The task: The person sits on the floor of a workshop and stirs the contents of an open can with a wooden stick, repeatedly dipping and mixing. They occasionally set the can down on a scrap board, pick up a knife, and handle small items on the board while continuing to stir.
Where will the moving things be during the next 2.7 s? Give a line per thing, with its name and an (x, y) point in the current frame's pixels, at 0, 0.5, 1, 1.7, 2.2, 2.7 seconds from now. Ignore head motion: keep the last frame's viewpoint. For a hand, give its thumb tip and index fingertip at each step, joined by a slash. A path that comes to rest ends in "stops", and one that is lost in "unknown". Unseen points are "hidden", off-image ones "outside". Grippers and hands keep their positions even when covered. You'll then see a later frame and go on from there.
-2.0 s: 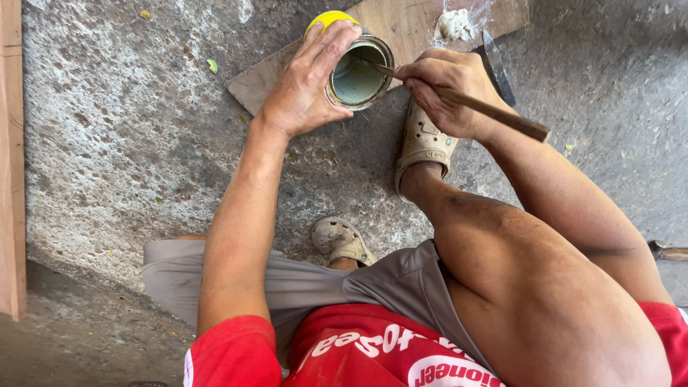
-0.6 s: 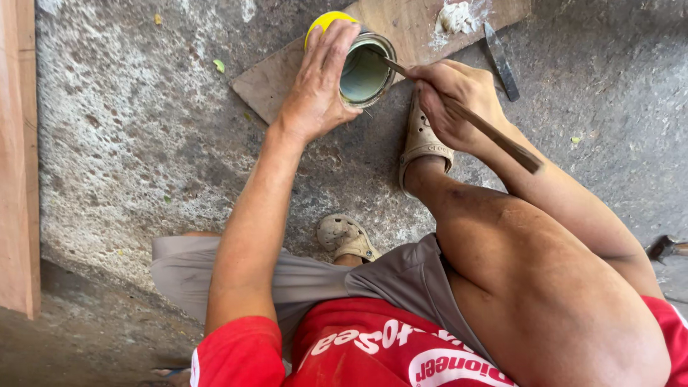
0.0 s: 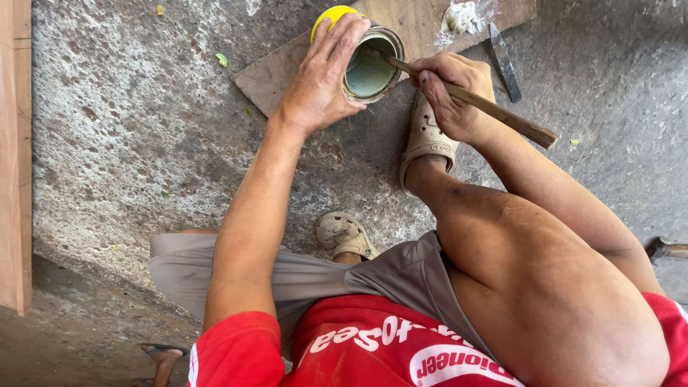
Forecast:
small open yellow can with pale green contents: (364, 58) (362, 48) (363, 55) (351, 65) (353, 71) (367, 76)
wooden stirring stick: (463, 96) (470, 73) (475, 84) (436, 116) (453, 125) (409, 150)
left hand: (370, 103)/(366, 21) (359, 97)/(352, 5) (362, 102)/(352, 27) (358, 107)/(342, 39) (366, 124)/(342, 52) (371, 107)/(362, 45)
right hand: (424, 71)/(413, 67) (424, 59)/(411, 50) (424, 70)/(412, 65) (403, 95)/(391, 86) (416, 102)/(403, 88) (391, 125)/(381, 100)

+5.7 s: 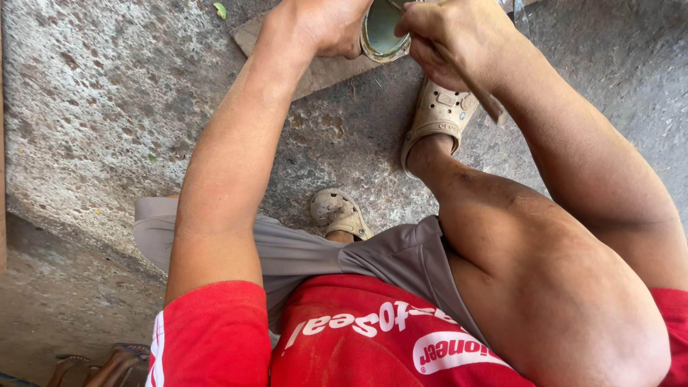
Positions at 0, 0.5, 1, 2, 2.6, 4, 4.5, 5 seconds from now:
small open yellow can with pale green contents: hidden (381, 11) outside outside outside (325, 1) (321, 28) (332, 36)
wooden stirring stick: (449, 60) (459, 78) (454, 58) (488, 18) (459, 50) (410, 49) (454, 74) (455, 77)
right hand: (419, 37)/(409, 35) (431, 52)/(416, 36) (430, 49)/(402, 26) outside (418, 23)/outside (373, 33)/outside (409, 54)/(413, 21) (417, 65)/(428, 55)

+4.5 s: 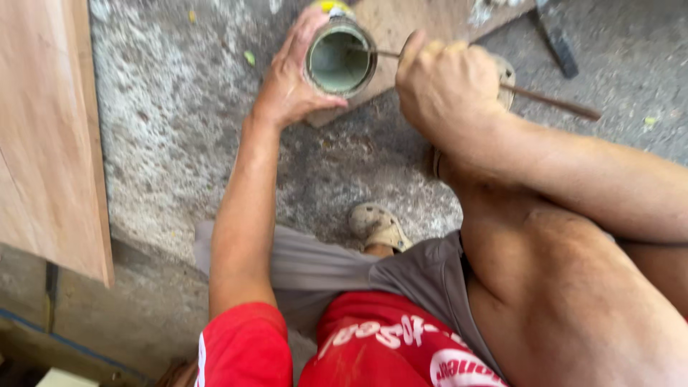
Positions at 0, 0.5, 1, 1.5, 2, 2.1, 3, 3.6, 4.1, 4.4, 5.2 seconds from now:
small open yellow can with pale green contents: (340, 56) (351, 62) (370, 50) (365, 53) (361, 62) (358, 62) (352, 61) (346, 61) (339, 65) (355, 78) (359, 79)
wooden stirring stick: (477, 82) (479, 84) (475, 75) (480, 52) (479, 61) (471, 60) (455, 79) (438, 86) (460, 79) (479, 86) (446, 103)
left hand: (350, 107)/(326, 18) (365, 117)/(349, 32) (395, 99)/(373, 17) (388, 103)/(379, 22) (382, 110)/(371, 42) (377, 112)/(363, 42) (366, 112)/(346, 38) (361, 113)/(338, 38) (358, 128)/(316, 55) (371, 110)/(337, 70) (377, 110)/(335, 60)
right hand: (427, 69)/(427, 36) (437, 78)/(448, 66) (426, 72)/(435, 23) (420, 62)/(424, 59) (420, 77)/(424, 79) (417, 76)/(422, 78) (408, 88)/(416, 95) (403, 94)/(413, 96) (421, 77)/(431, 79) (435, 85)/(445, 81) (407, 102)/(401, 62)

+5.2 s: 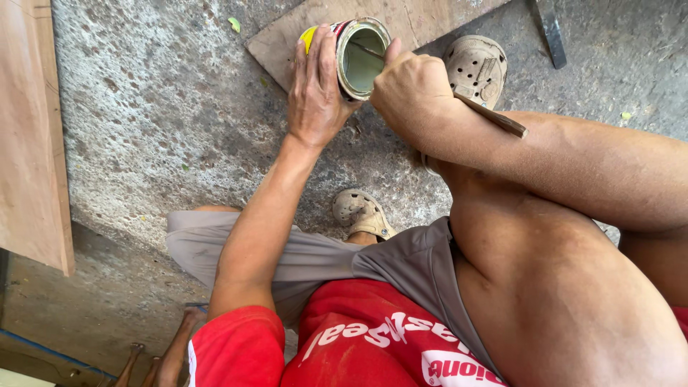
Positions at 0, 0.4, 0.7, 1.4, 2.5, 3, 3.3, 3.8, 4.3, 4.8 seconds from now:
small open yellow can with pale green contents: (351, 57) (355, 60) (356, 61) (350, 66) (367, 43) outside outside outside outside outside
wooden stirring stick: (439, 88) (449, 88) (454, 87) (454, 95) (499, 53) outside outside outside outside outside
left hand: (368, 92)/(329, 33) (370, 98)/(332, 37) (373, 98)/(335, 43) (370, 103)/(332, 47) (361, 42)/(334, 5) unknown
right hand: (400, 85)/(395, 42) (405, 93)/(420, 76) (409, 92)/(420, 88) (410, 94)/(425, 103) (440, 68)/(442, 57) (336, 12)/(333, 0) unknown

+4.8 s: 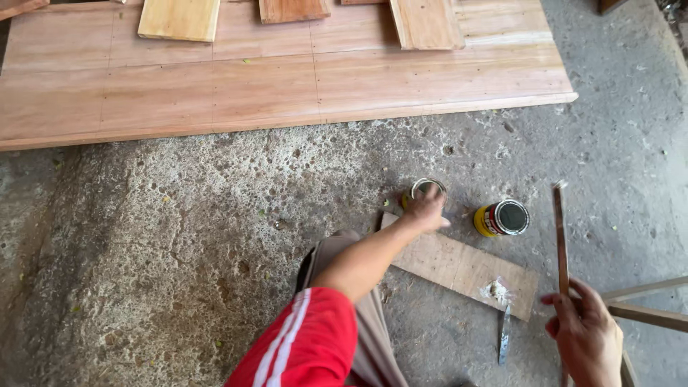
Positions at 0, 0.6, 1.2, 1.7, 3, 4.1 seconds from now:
wooden stirring stick: (562, 279) (503, 248) (448, 288) (456, 295) (455, 285) (452, 293)
flat metal knife: (504, 333) (504, 333) (511, 332) hidden (485, 316) (479, 331)
left hand: (455, 228)/(446, 187) (504, 265)/(503, 269) (440, 291)/(433, 288) (444, 298)/(437, 297) (442, 286)/(445, 286) (454, 291)/(456, 287)
right hand: (559, 299)/(566, 282) (511, 325)/(536, 300) (504, 337)/(517, 332) (489, 327)/(491, 315) (474, 322)/(485, 327) (446, 281)/(439, 273)

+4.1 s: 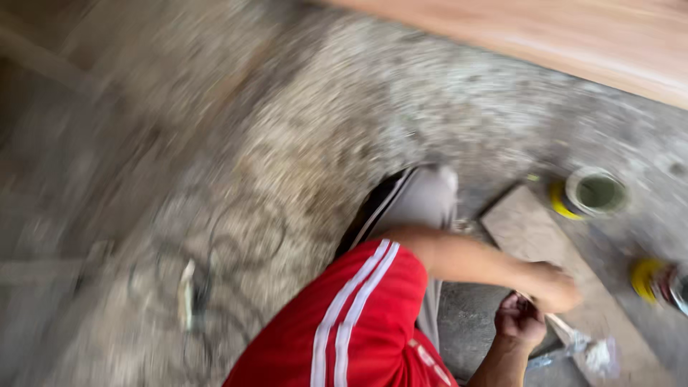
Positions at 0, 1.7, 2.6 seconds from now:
wooden stirring stick: (543, 309) (558, 302) (552, 302)
right hand: (545, 296)/(544, 282) (564, 293)/(560, 290) (564, 290)/(559, 288)

